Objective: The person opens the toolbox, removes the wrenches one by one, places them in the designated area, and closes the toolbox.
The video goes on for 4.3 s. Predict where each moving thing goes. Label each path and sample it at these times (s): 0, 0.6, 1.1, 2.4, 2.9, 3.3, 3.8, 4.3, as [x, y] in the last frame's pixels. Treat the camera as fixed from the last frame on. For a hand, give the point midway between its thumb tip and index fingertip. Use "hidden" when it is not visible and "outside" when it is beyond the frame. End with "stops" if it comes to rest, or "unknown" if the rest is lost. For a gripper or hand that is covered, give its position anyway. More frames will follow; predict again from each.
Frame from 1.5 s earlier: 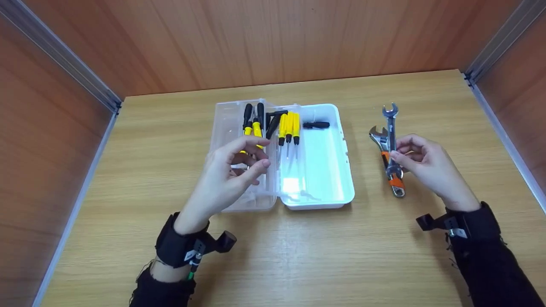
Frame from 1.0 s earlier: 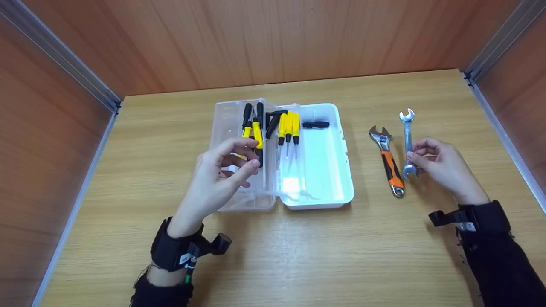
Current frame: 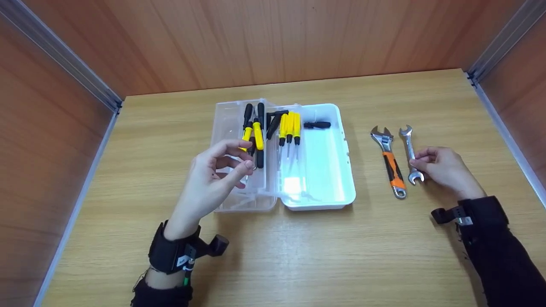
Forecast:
left hand: [247, 156] [243, 155] [241, 154] [226, 149] [211, 149] [196, 146] [196, 155] [207, 164]
right hand: [408, 162] [407, 162] [406, 163] [391, 154] [356, 157] [345, 157] stops

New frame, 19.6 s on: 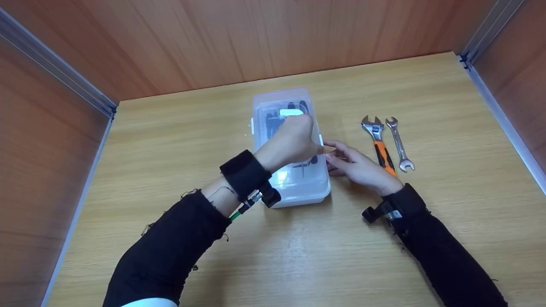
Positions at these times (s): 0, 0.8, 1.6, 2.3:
left hand: [317, 146] [269, 131] [268, 139] [267, 140]
right hand: [320, 150] [323, 151] [330, 154] [334, 147]

